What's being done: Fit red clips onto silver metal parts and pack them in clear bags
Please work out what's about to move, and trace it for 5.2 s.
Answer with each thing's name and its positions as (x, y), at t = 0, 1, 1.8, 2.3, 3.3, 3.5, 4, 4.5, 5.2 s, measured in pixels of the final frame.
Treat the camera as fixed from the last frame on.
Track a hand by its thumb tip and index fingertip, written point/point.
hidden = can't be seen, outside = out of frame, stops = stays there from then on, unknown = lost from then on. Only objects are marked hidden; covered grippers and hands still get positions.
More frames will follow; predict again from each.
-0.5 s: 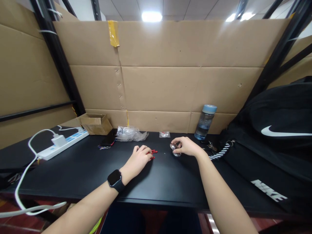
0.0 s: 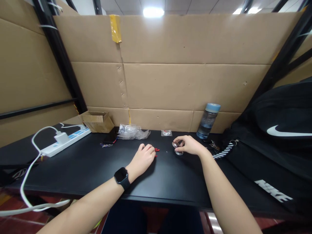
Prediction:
round silver metal part: (175, 145) (173, 144) (153, 181) (156, 185) (156, 186) (156, 190) (151, 186) (156, 186) (155, 187)
small red clip: hidden hidden (149, 178) hidden hidden (153, 187) (158, 186) stops
left hand: (154, 155)/(154, 156) (149, 149)/(150, 150) (150, 179)/(153, 180) (150, 182)/(154, 185) (150, 182)/(154, 186) (151, 193)/(158, 181) (150, 188)/(156, 183) (132, 157)/(135, 147) (134, 145)/(135, 140)
right hand: (177, 151)/(174, 145) (173, 149)/(173, 138) (151, 194)/(154, 176) (151, 198)/(157, 189) (160, 188)/(157, 189) (160, 189)/(157, 190) (164, 189)/(161, 189) (164, 186)/(161, 187) (160, 186)/(155, 188)

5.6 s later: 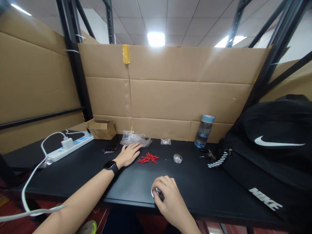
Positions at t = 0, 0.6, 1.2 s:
small clear plastic bag: (135, 139) (135, 137) (157, 169)
left hand: (138, 151)/(142, 145) (132, 146)/(133, 143) (151, 199)/(160, 185)
right hand: (158, 192)/(154, 194) (160, 188)/(155, 187) (161, 189)/(157, 190)

